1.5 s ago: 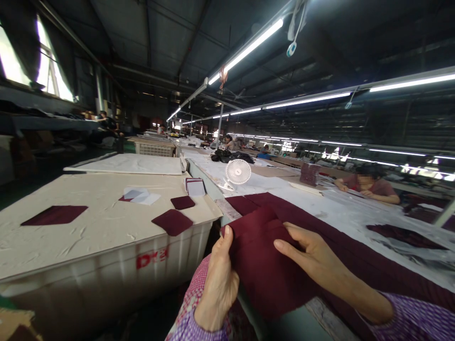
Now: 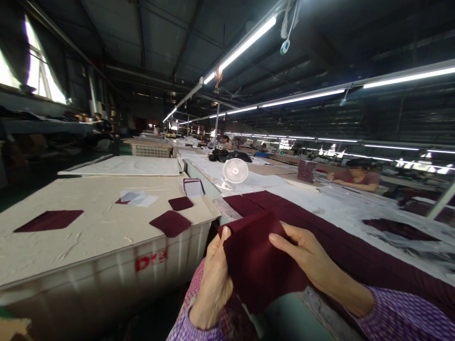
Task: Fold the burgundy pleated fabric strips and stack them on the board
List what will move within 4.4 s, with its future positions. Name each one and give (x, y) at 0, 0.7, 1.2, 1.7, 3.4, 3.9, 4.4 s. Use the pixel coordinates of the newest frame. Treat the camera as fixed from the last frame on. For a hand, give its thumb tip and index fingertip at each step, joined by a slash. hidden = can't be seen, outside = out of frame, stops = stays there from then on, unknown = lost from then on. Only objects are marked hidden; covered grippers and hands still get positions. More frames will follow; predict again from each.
burgundy pleated fabric bundle: (262, 260) (264, 255) (261, 257) (262, 263) (291, 250) outside outside
left hand: (231, 226)/(243, 223) (249, 244)/(244, 224) (240, 229)/(247, 222) (242, 231)/(250, 227) (259, 241)/(260, 231) (272, 245)/(269, 236) (277, 251)/(272, 242)
right hand: (269, 233)/(268, 242) (271, 229)/(270, 239) (268, 232)/(266, 232) (266, 239)/(267, 233) unknown

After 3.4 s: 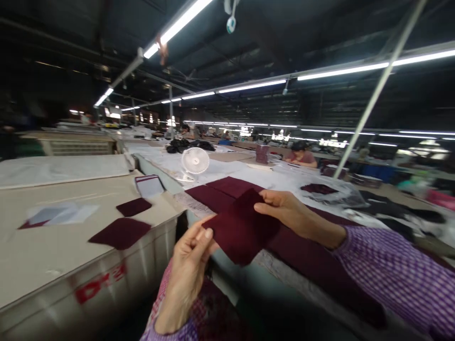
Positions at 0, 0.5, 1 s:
burgundy pleated fabric bundle: (242, 227) (381, 293) (372, 295)
left hand: (212, 228)/(214, 217) (227, 227)/(225, 220) (233, 232)/(229, 224)

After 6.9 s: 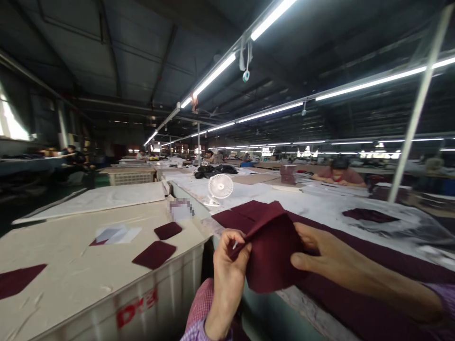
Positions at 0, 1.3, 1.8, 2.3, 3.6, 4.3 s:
burgundy pleated fabric bundle: (272, 248) (294, 296) (305, 292) (292, 285) (282, 286) (284, 286)
left hand: (248, 242)/(241, 242) (274, 265)/(273, 248) (284, 278)/(285, 259) unknown
right hand: (287, 255)/(276, 237) (296, 262)/(284, 258) (295, 267)/(288, 260) (293, 254)/(285, 251) (293, 253)/(299, 263) (295, 252)/(304, 263)

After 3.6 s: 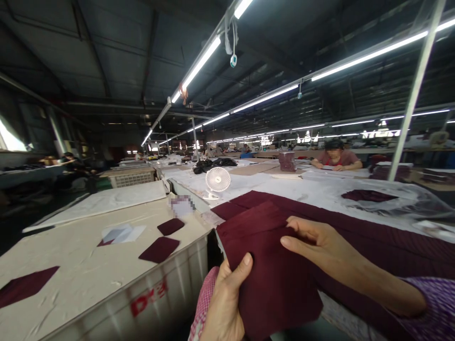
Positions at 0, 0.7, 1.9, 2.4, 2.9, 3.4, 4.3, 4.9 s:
burgundy pleated fabric bundle: (272, 269) (273, 269) (266, 267) (273, 274) (262, 268) (266, 269) (269, 273) (271, 271)
left hand: (252, 251)/(250, 238) (254, 251)/(253, 239) (230, 241)/(241, 230) (232, 241)/(239, 228) (220, 236)/(228, 227) (232, 238)/(240, 233) (237, 242)/(239, 228) (257, 254)/(253, 242)
right hand: (280, 238)/(288, 246) (282, 236)/(292, 246) (275, 250)/(263, 227) (277, 250)/(263, 232) (281, 253)/(286, 255) (277, 250)/(276, 250) (274, 249)/(268, 251) (274, 250)/(265, 240)

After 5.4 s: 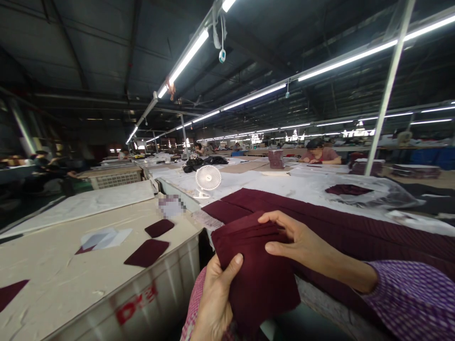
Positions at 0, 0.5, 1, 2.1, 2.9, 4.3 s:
left hand: (244, 252)/(242, 242) (241, 252)/(240, 244) (235, 246)/(235, 237) (227, 243)/(231, 241) (214, 238)/(218, 231) (248, 258)/(245, 247)
right hand: (266, 248)/(259, 224) (265, 247)/(258, 226) (259, 250)/(252, 241) (264, 253)/(263, 253) (266, 259)/(261, 258) (262, 251)/(258, 248)

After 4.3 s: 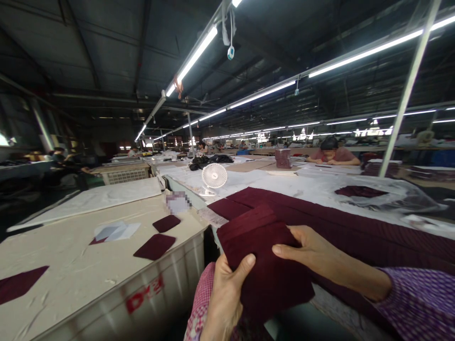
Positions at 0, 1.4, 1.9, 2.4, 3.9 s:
left hand: (256, 255)/(252, 245) (255, 254)/(255, 247) (242, 244)/(243, 236) (220, 237)/(228, 227) (249, 246)/(244, 234)
right hand: (271, 249)/(266, 247) (271, 245)/(265, 218) (267, 246)/(257, 239) (267, 246)/(256, 237) unknown

